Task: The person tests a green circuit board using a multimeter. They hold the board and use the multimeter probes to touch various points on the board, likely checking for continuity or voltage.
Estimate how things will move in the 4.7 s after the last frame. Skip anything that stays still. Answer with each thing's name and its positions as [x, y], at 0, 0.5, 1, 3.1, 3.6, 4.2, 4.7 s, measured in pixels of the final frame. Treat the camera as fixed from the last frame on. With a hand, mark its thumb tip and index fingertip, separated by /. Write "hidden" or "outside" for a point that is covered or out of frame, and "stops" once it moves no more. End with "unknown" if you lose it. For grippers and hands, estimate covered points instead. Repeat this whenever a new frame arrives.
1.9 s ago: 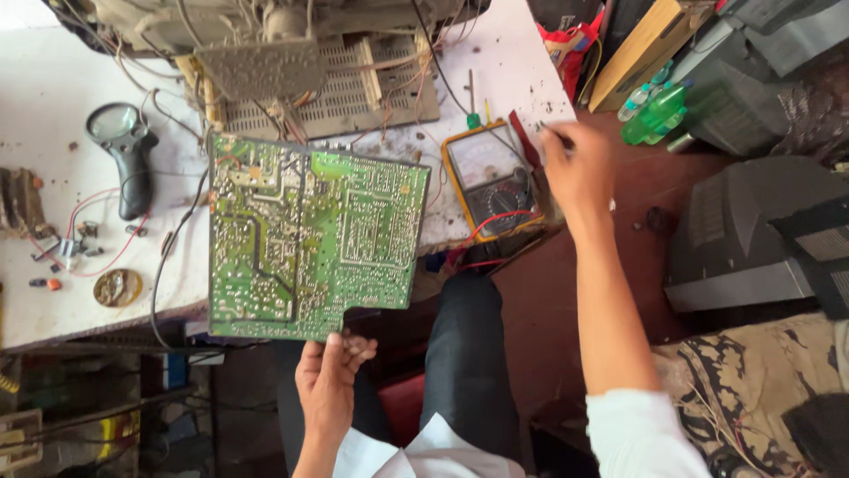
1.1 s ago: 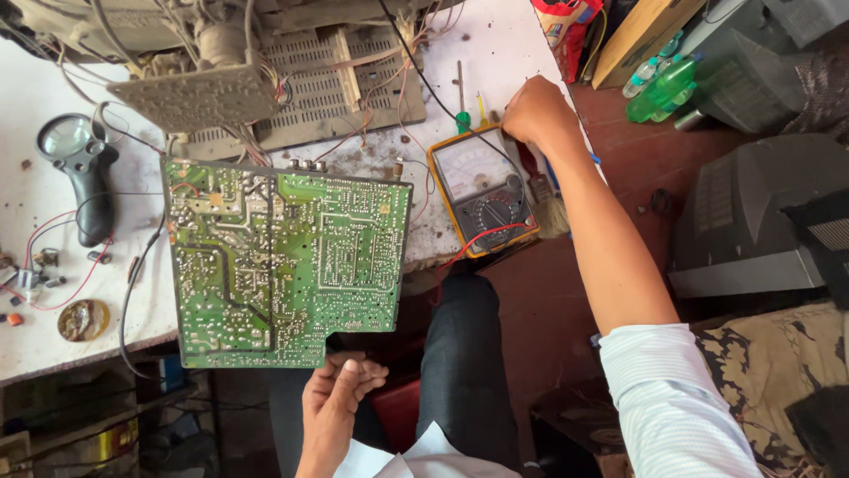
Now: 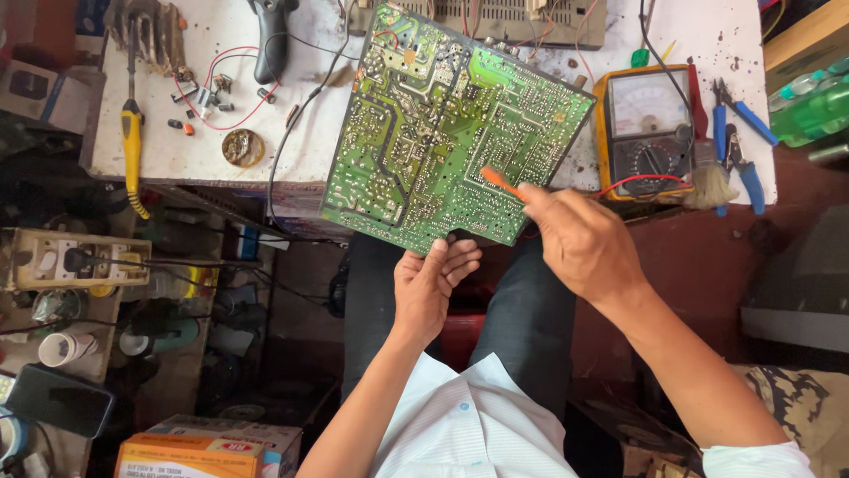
orange toothbrush: [511, 189] [523, 183] [550, 165] hidden [674, 38] stops
left hand: [439, 240]/[451, 241] [440, 244]/[455, 248] [443, 244]/[460, 248] [51, 240]/[8, 222] [63, 254]/outside [82, 257]/[31, 224] [373, 285]/[376, 278]
right hand: [537, 207]/[533, 184] [542, 187]/[565, 205] [553, 172]/[569, 191] [699, 216]/[702, 216] [578, 247]/[598, 225] [607, 225]/[614, 221] [520, 220]/[520, 205]

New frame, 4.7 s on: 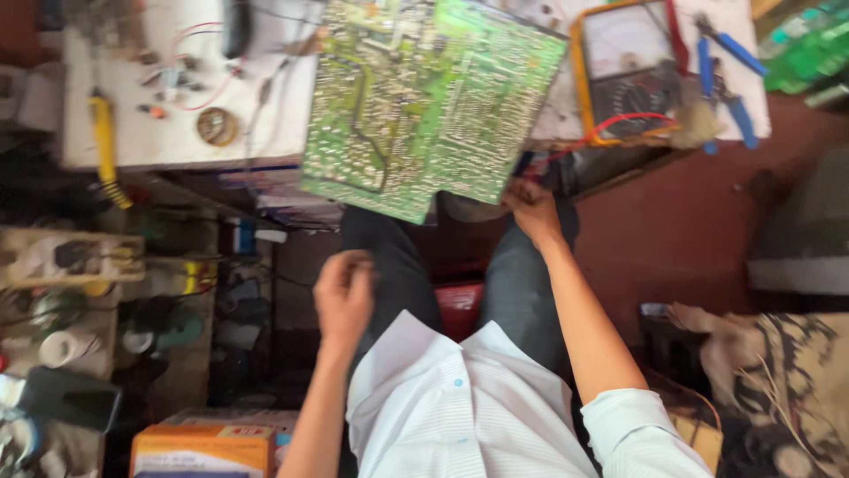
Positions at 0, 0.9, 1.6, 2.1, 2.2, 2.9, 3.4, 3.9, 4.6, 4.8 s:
red multimeter probe: hidden [458, 298] [416, 258] [393, 234] [390, 232] [385, 231] [382, 230] [414, 248] [433, 228] [516, 209]
left hand: [363, 267]/[365, 259] [435, 312]/[450, 285] [403, 253]/[403, 243] [373, 221]/[380, 219] [370, 221]/[378, 219] [365, 219]/[377, 217] [367, 218]/[380, 215] [361, 218]/[377, 219] [373, 223]/[384, 221] [374, 231]/[383, 230]
right hand: [505, 196]/[503, 182] [533, 277]/[517, 276] [416, 269]/[416, 250] [389, 243]/[392, 237] [385, 241]/[388, 235] [379, 242]/[385, 239] [378, 243]/[383, 239] [418, 258]/[422, 234] [441, 246]/[440, 220] [513, 220]/[516, 204]

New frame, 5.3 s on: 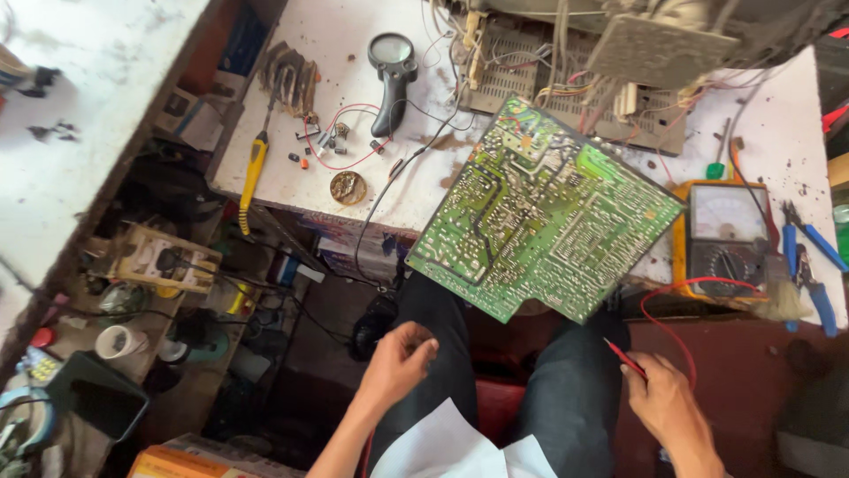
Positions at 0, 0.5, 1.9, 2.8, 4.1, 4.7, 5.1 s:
green circuit board: [541, 215] [593, 285] [545, 244] [594, 235] stops
red multimeter probe: [627, 361] hidden [629, 356] [703, 309] [720, 309] [568, 225] [543, 173]
left hand: [434, 341]/[431, 345] [427, 361]/[412, 363] [475, 137]/[477, 131] [504, 121]/[502, 122] [452, 156]/[445, 158] [462, 382]/[441, 393] [456, 376]/[442, 389]
right hand: [627, 369]/[628, 357] [629, 401]/[641, 375] [604, 358]/[618, 336] [674, 306]/[686, 290] [715, 328]/[723, 302] [573, 229]/[578, 211] [541, 178]/[546, 162]

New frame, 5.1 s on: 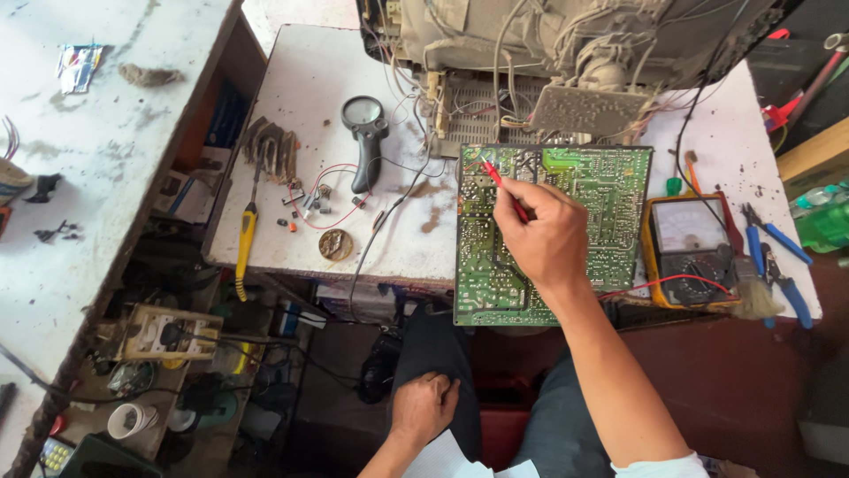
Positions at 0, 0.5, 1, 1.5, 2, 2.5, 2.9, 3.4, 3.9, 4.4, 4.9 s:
red multimeter probe: [503, 187] [498, 185] [506, 179] [506, 184] [505, 183] [503, 183] [504, 181] [504, 183] [513, 193] [669, 247] [647, 274]
left hand: [455, 382]/[443, 396] [458, 383]/[444, 398] [460, 379]/[445, 394] [455, 378]/[441, 385] [459, 376]/[444, 381] [461, 375]/[445, 379] [463, 376]/[445, 382] [467, 378]/[449, 379] [453, 381]/[440, 385] [450, 384]/[437, 392] [460, 382]/[445, 394]
right hand: [502, 191]/[504, 177] [496, 189]/[495, 179] [505, 190]/[507, 178] [505, 191]/[508, 181] [503, 193]/[507, 182] [502, 193]/[505, 182] [503, 191]/[506, 178] [502, 196]/[506, 183] [520, 214]/[525, 188] [671, 268]/[664, 257] [649, 280]/[652, 271]

